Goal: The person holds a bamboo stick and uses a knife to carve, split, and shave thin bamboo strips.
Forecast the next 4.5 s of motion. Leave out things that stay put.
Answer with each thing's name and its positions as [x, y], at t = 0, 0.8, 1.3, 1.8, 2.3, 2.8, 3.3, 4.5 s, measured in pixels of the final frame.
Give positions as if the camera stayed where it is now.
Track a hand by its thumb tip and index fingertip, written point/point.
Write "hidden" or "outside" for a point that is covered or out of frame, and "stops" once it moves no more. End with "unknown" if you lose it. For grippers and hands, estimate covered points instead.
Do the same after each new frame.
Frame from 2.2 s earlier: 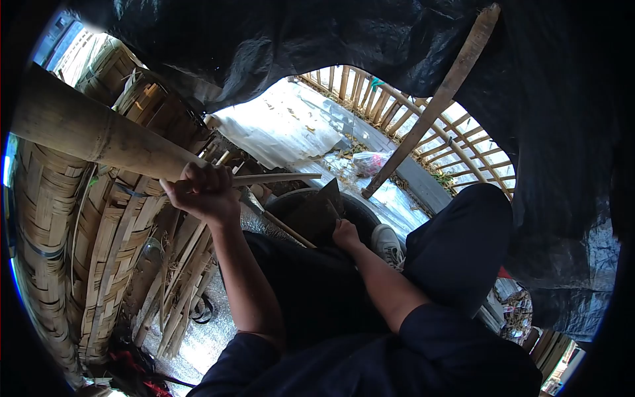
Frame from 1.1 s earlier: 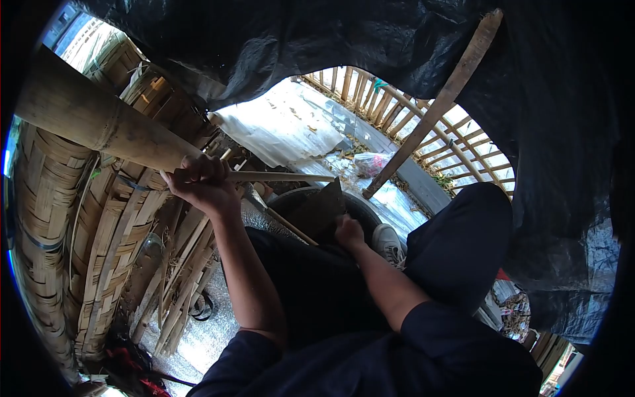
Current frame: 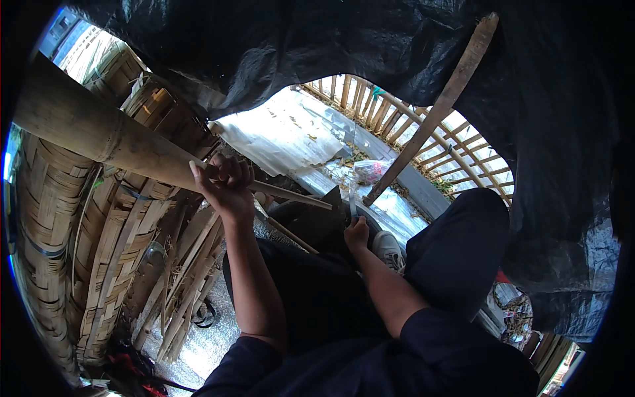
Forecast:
flat bamboo stick: [262, 187] [308, 198] [343, 196] [366, 177] [362, 174] [362, 169] [372, 158] [338, 185]
knife with blue handle: [354, 214] [289, 129] [320, 123] [351, 98] [335, 107] [344, 93] [366, 86] [377, 110]
left hand: [192, 164]/[222, 178] [277, 166]/[269, 131] [321, 157]/[309, 138] [435, 249]/[410, 217] [425, 234]/[412, 204] [431, 211]/[435, 203] [452, 302]/[451, 236] [338, 176]/[333, 171]
right hand: [354, 216]/[356, 221] [302, 143]/[305, 147] [328, 130]/[330, 136] [360, 101]/[354, 119] [344, 111]/[342, 125] [351, 100]/[348, 119] [377, 85]/[367, 100] [386, 107]/[370, 125]

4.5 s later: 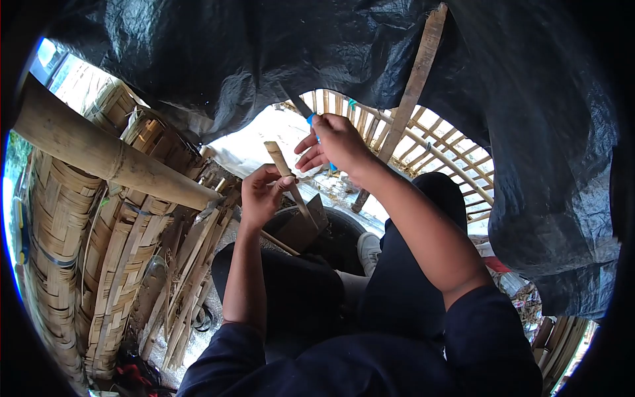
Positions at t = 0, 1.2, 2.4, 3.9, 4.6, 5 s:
flat bamboo stick: [292, 186] [281, 195] [316, 125] [288, 172] [284, 178] [280, 184]
knife with blue handle: [311, 118] [294, 132] [430, 78] [358, 128] [347, 162] [328, 178]
left hand: [290, 178]/[287, 175] [266, 174]/[284, 171] [230, 167]/[225, 172] [294, 175]/[300, 172] [298, 181]/[292, 178] [293, 176]/[294, 164]
right hand: [316, 114]/[309, 131] [300, 154]/[301, 147] [407, 81]/[412, 86] [358, 144]/[368, 140] [343, 169]/[353, 175] [322, 183]/[326, 193]

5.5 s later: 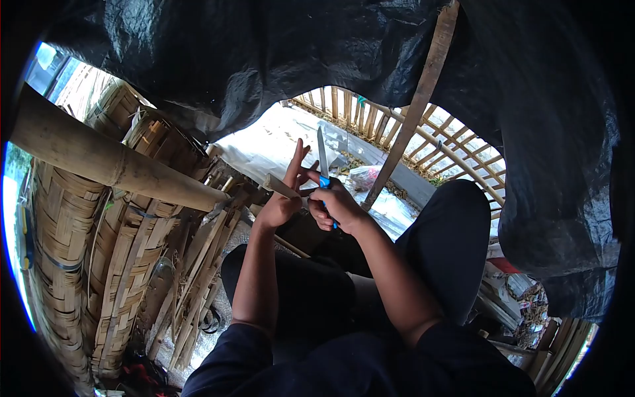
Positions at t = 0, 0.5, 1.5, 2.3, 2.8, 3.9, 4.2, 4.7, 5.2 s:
flat bamboo stick: [290, 193] [293, 191] [291, 185] [276, 178] [280, 186] [290, 182] [293, 187] [277, 186] [263, 191]
knife with blue handle: [324, 177] [318, 178] [323, 178] [350, 177] [350, 180] [347, 180] [343, 180] [328, 186] [308, 206]
left hand: [303, 206]/[298, 142] [304, 202]/[291, 145] [304, 196]/[284, 139] [286, 156]/[283, 134] [280, 162]/[299, 159] [284, 167]/[290, 162] [279, 170]/[299, 174] [251, 179]/[287, 194] [238, 179]/[266, 202]
right hand: [314, 196]/[304, 172] [310, 196]/[300, 191] [316, 194]/[305, 173] [336, 187]/[326, 182] [341, 184]/[334, 185] [337, 186]/[331, 188] [335, 185]/[332, 193] [328, 188]/[324, 196] [310, 207]/[310, 215]

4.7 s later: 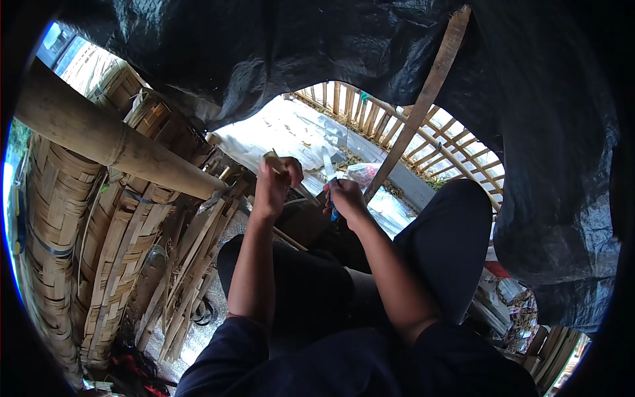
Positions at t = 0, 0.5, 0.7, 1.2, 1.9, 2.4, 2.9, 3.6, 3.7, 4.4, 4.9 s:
flat bamboo stick: [286, 173] [271, 177] [270, 181] [278, 176] [265, 169] [263, 178] [256, 183] [277, 183] [274, 183] [266, 181] [267, 181]
knife with blue handle: [331, 179] [311, 197] [303, 199] [304, 189] [302, 191] [305, 194] [290, 191] [288, 190] [301, 196] [297, 197] [302, 201]
left hand: [260, 164]/[294, 182] [246, 163]/[272, 189] [245, 169]/[269, 194] [254, 172]/[278, 190] [243, 166]/[270, 185] [231, 165]/[259, 185] [218, 175]/[251, 187] [210, 173]/[249, 184] [207, 175]/[245, 185] [202, 171]/[240, 182] [211, 170]/[245, 183]
right hand: [332, 180]/[327, 188] [313, 198]/[312, 207] [306, 204]/[308, 211] [308, 200]/[309, 202] [303, 195]/[303, 207] [312, 200]/[312, 208] [293, 207]/[296, 207] [293, 204]/[297, 207] [301, 205]/[304, 209] [299, 207]/[302, 208] [301, 210]/[304, 212]

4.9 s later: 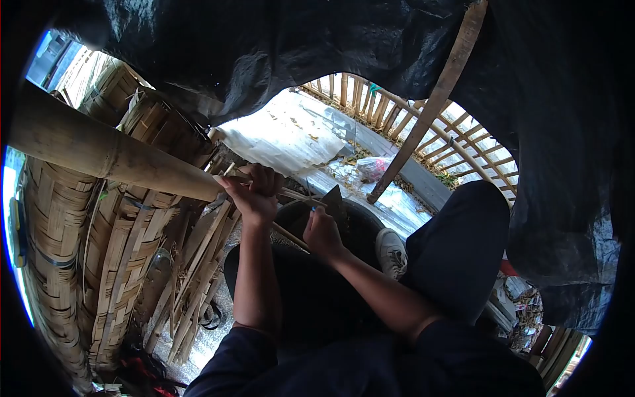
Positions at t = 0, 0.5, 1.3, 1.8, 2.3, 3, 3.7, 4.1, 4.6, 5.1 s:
knife with blue handle: [313, 203] [314, 202] [314, 201] [305, 195] [306, 199] [300, 196] [305, 201] [322, 204] [313, 200] [328, 211]
left hand: [213, 181]/[251, 192] [203, 176]/[243, 188] [199, 177]/[242, 188] [202, 177]/[243, 188] [195, 179]/[236, 188] [199, 177]/[241, 189] [201, 176]/[243, 188] stops
right hand: [312, 213]/[315, 216] [315, 209]/[318, 212] [312, 207]/[316, 211] [306, 204]/[310, 206] [308, 208]/[312, 213] [304, 206]/[306, 206] [306, 208]/[308, 207] [318, 213]/[322, 214] [315, 207]/[317, 209] [326, 217]/[329, 220]

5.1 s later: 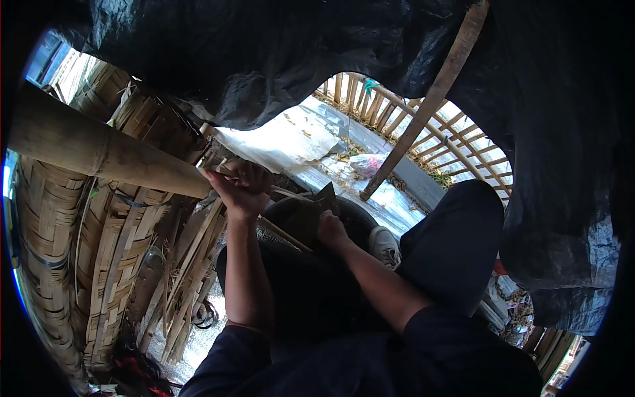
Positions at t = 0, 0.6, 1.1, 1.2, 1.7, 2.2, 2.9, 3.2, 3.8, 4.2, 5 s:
knife with blue handle: [321, 208] [320, 206] [324, 210] [323, 210] [320, 205] [313, 201] [314, 199] [312, 198] [309, 194] [308, 196] [298, 193]
left hand: [197, 173]/[241, 187] [200, 173]/[242, 185] [208, 173]/[252, 185] [208, 171]/[251, 184] [211, 170]/[253, 182] [204, 172]/[246, 184] [211, 168]/[257, 184] [232, 159]/[279, 149] [230, 157]/[264, 182] [212, 151]/[256, 167] [207, 156]/[241, 184]
right hand: [320, 215]/[322, 217] [315, 215]/[320, 216] [321, 215]/[326, 219] [322, 216]/[326, 219] [319, 211]/[324, 214] [314, 207]/[317, 210] [317, 205]/[319, 210] [314, 207]/[313, 211] [309, 200]/[310, 206] [311, 201]/[312, 206] [301, 206]/[302, 205]

